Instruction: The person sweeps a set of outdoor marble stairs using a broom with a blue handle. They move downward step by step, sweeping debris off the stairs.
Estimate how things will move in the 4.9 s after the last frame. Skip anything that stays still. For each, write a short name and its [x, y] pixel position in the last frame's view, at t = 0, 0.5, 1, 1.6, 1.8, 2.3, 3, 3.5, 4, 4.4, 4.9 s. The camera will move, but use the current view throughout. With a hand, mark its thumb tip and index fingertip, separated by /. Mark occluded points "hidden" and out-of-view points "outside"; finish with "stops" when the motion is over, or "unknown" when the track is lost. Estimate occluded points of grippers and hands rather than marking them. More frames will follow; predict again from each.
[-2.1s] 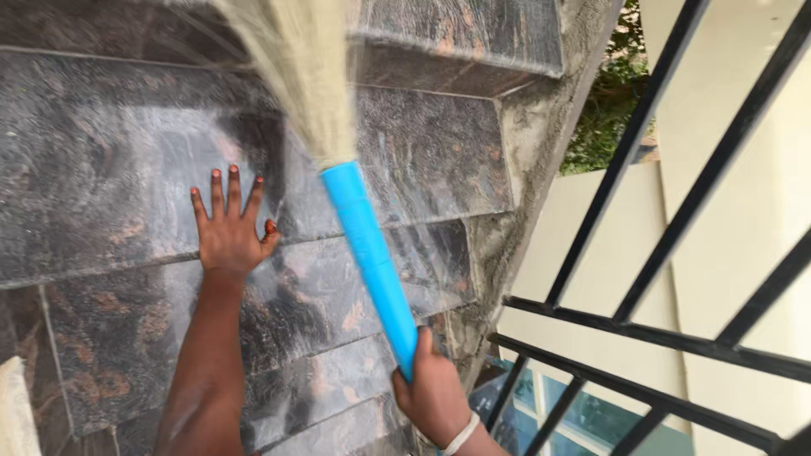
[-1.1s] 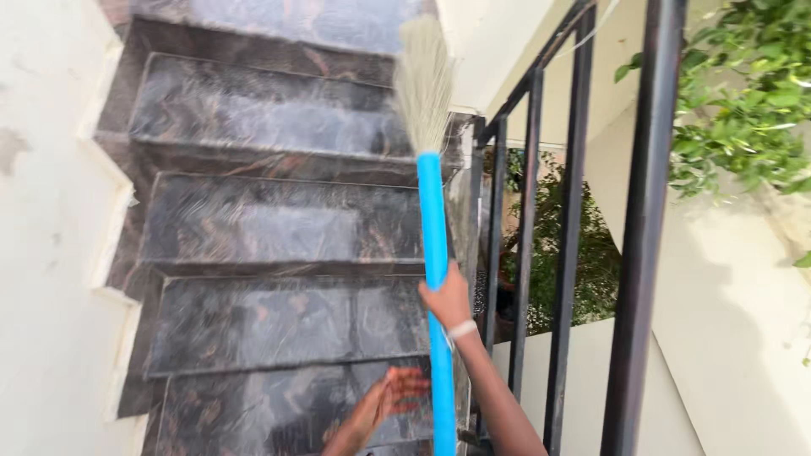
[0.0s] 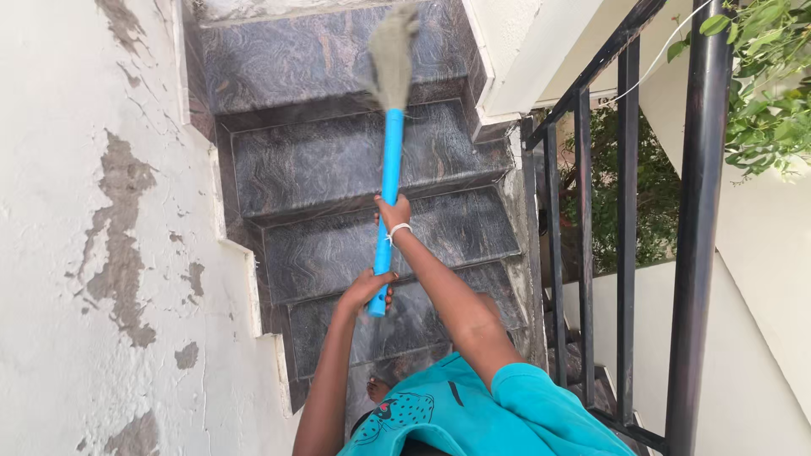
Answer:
grass broom with blue handle: [392, 155] [403, 115] [385, 117] [333, 158] [349, 137] [293, 157] [432, 84] [477, 178] [444, 212] [401, 178] [425, 223]
left hand: [396, 276]/[394, 280] [454, 205]/[450, 215] [422, 198]/[423, 207] [401, 210]/[408, 216] [348, 208]/[354, 211] [351, 240]/[358, 244] [442, 211]/[425, 214] [419, 198]/[423, 202] [377, 265]/[383, 270] [358, 246]/[365, 245] [447, 322]/[446, 326]
right hand: [376, 196]/[385, 201] [406, 171]/[411, 170] [385, 159]/[389, 160] [421, 174]/[404, 159] [447, 164]/[430, 155] [345, 181]/[338, 174] [445, 122]/[454, 108] [505, 241]/[517, 226] [446, 291]/[452, 292] [414, 256]/[418, 255] [430, 286]/[435, 285]

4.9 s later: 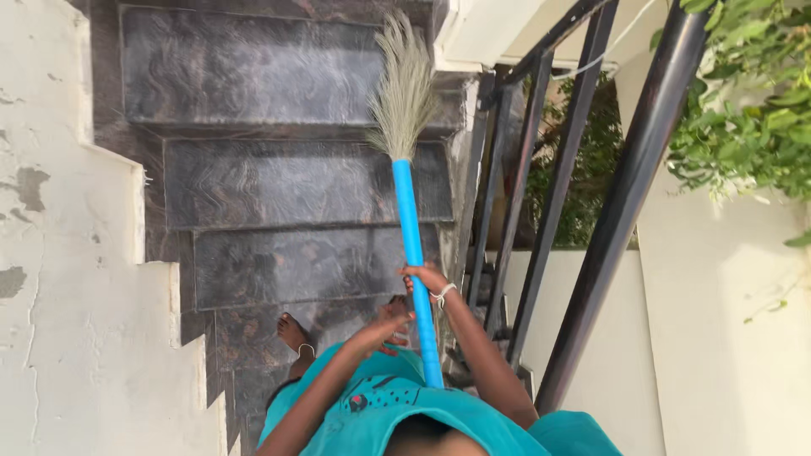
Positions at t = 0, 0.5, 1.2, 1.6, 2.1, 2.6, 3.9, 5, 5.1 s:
grass broom with blue handle: [405, 196] [336, 206] [258, 173] [307, 189] [203, 199] [389, 196] [338, 131] [304, 175] [317, 179]
left hand: [410, 315]/[407, 314] [422, 307]/[428, 309] [249, 373]/[267, 358] [314, 322]/[325, 313] [304, 349]/[314, 338] [412, 310]/[429, 315] [272, 224]/[296, 230] [245, 294]/[258, 305] [229, 319]/[245, 331]
right hand: [398, 270]/[404, 269] [375, 278]/[379, 273] [309, 225]/[314, 222] [382, 266]/[379, 249] [268, 241]/[272, 232] [414, 284]/[430, 266] [315, 151]/[315, 157] [272, 211]/[277, 212] [272, 223]/[275, 226]

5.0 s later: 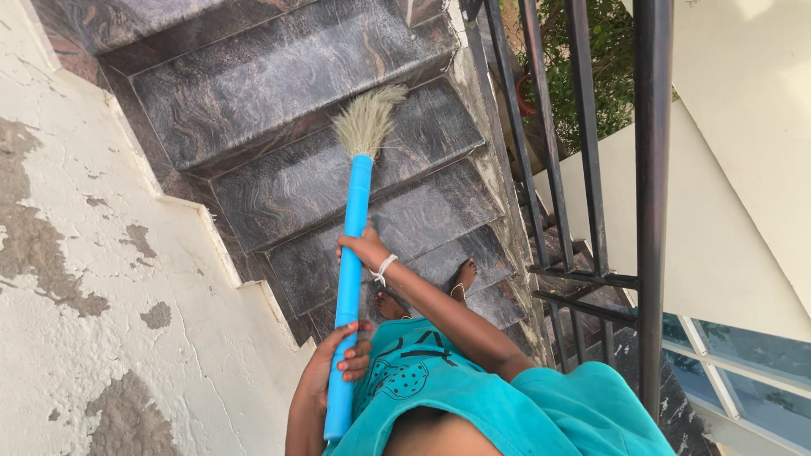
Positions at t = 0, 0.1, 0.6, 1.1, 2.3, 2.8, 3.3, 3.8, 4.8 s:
grass broom with blue handle: [357, 196] [371, 195] [392, 153] [307, 208] [278, 228] [233, 236] [351, 160] [420, 161] [329, 265]
left hand: [353, 324]/[367, 329] [350, 351]/[366, 356] [383, 273]/[393, 284] [397, 305]/[393, 312] [318, 356]/[324, 348] [350, 351]/[353, 342] [444, 292]/[447, 287] [482, 291]/[481, 289] [320, 420]/[342, 415]
right hand: [338, 240]/[342, 239] [345, 251]/[347, 253] [371, 200]/[372, 201] [313, 245]/[319, 246] [280, 257]/[288, 256] [259, 255]/[261, 255] [363, 176]/[368, 178] [419, 166]/[420, 168] [321, 345]/[311, 347]

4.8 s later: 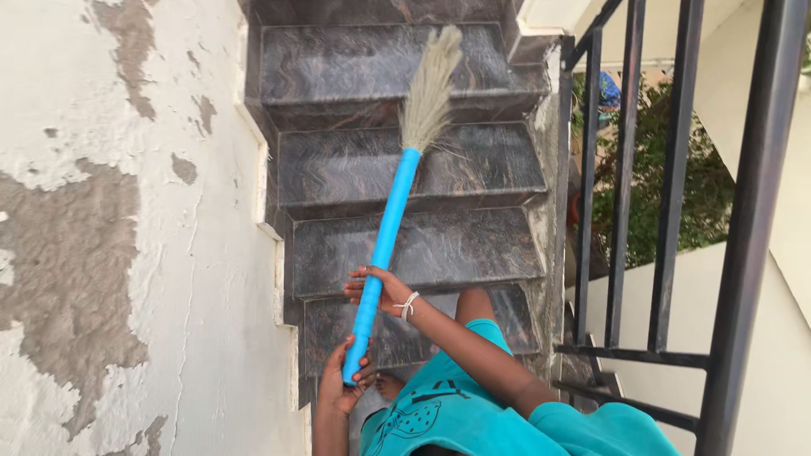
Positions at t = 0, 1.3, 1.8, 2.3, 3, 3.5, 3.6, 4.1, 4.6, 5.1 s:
grass broom with blue handle: [400, 187] [557, 174] [535, 183] [328, 194] [348, 110] [424, 53] [411, 41] [365, 77] [450, 130] [407, 105]
left hand: [346, 339]/[368, 343] [566, 357]/[561, 358] [501, 326]/[501, 331] [370, 325]/[380, 321] [428, 216]/[433, 220] [474, 179]/[482, 187] [457, 195]/[468, 196] [349, 265]/[352, 265] [438, 272]/[444, 273] [468, 243]/[472, 242]
right hand: [365, 269]/[352, 274] [531, 288]/[532, 291] [493, 277]/[488, 279] [341, 292]/[349, 290] [374, 161]/[366, 164] [429, 116]/[432, 111] [419, 107]/[422, 102] [392, 118]/[384, 121] [478, 174]/[469, 162] [434, 139]/[430, 126]

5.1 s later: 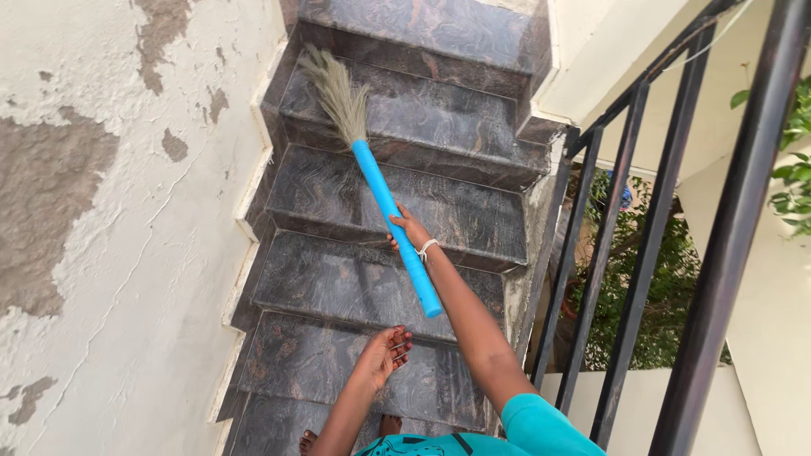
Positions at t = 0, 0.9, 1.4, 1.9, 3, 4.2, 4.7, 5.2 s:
grass broom with blue handle: [374, 175] [365, 183] [370, 222] [454, 212] [477, 188] [495, 199] [426, 201] [305, 193]
left hand: [395, 330]/[402, 329] [379, 327]/[387, 326] [373, 325]/[383, 326] [352, 331]/[365, 333] [404, 287]/[410, 275] [461, 312]/[450, 308] [375, 332]/[381, 331] [289, 346]/[301, 341]
right hand: [391, 214]/[393, 201] [398, 233]/[398, 208] [414, 285]/[417, 260] [452, 321]/[479, 285] [445, 227]/[467, 223] [465, 243]/[473, 239] [394, 264]/[423, 244] [294, 268]/[316, 242]

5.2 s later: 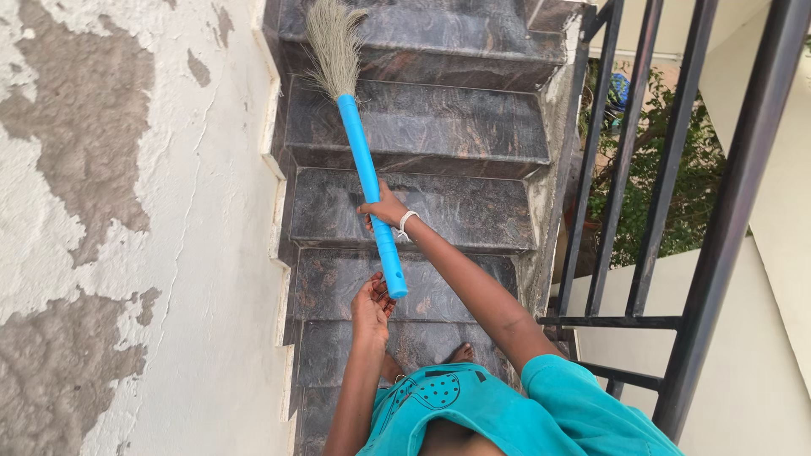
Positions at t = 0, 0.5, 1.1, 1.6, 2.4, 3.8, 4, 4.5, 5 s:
grass broom with blue handle: [356, 134] [357, 112] [413, 100] [395, 85] [340, 30] [328, 84] [347, 85] [399, 98] [479, 70]
left hand: [372, 281]/[381, 276] [405, 256]/[412, 250] [450, 216]/[447, 204] [448, 204]/[423, 186] [358, 150]/[364, 123] [330, 212]/[337, 215] [351, 212]/[359, 214] [471, 210]/[465, 211] [546, 204]/[532, 201]
right hand: [360, 210]/[372, 183] [416, 195]/[416, 182] [506, 164]/[492, 141] [454, 172]/[422, 153] [449, 81]/[433, 66] [358, 229]/[352, 208] [389, 230]/[378, 202] [497, 224]/[497, 180] [550, 202]/[545, 198]

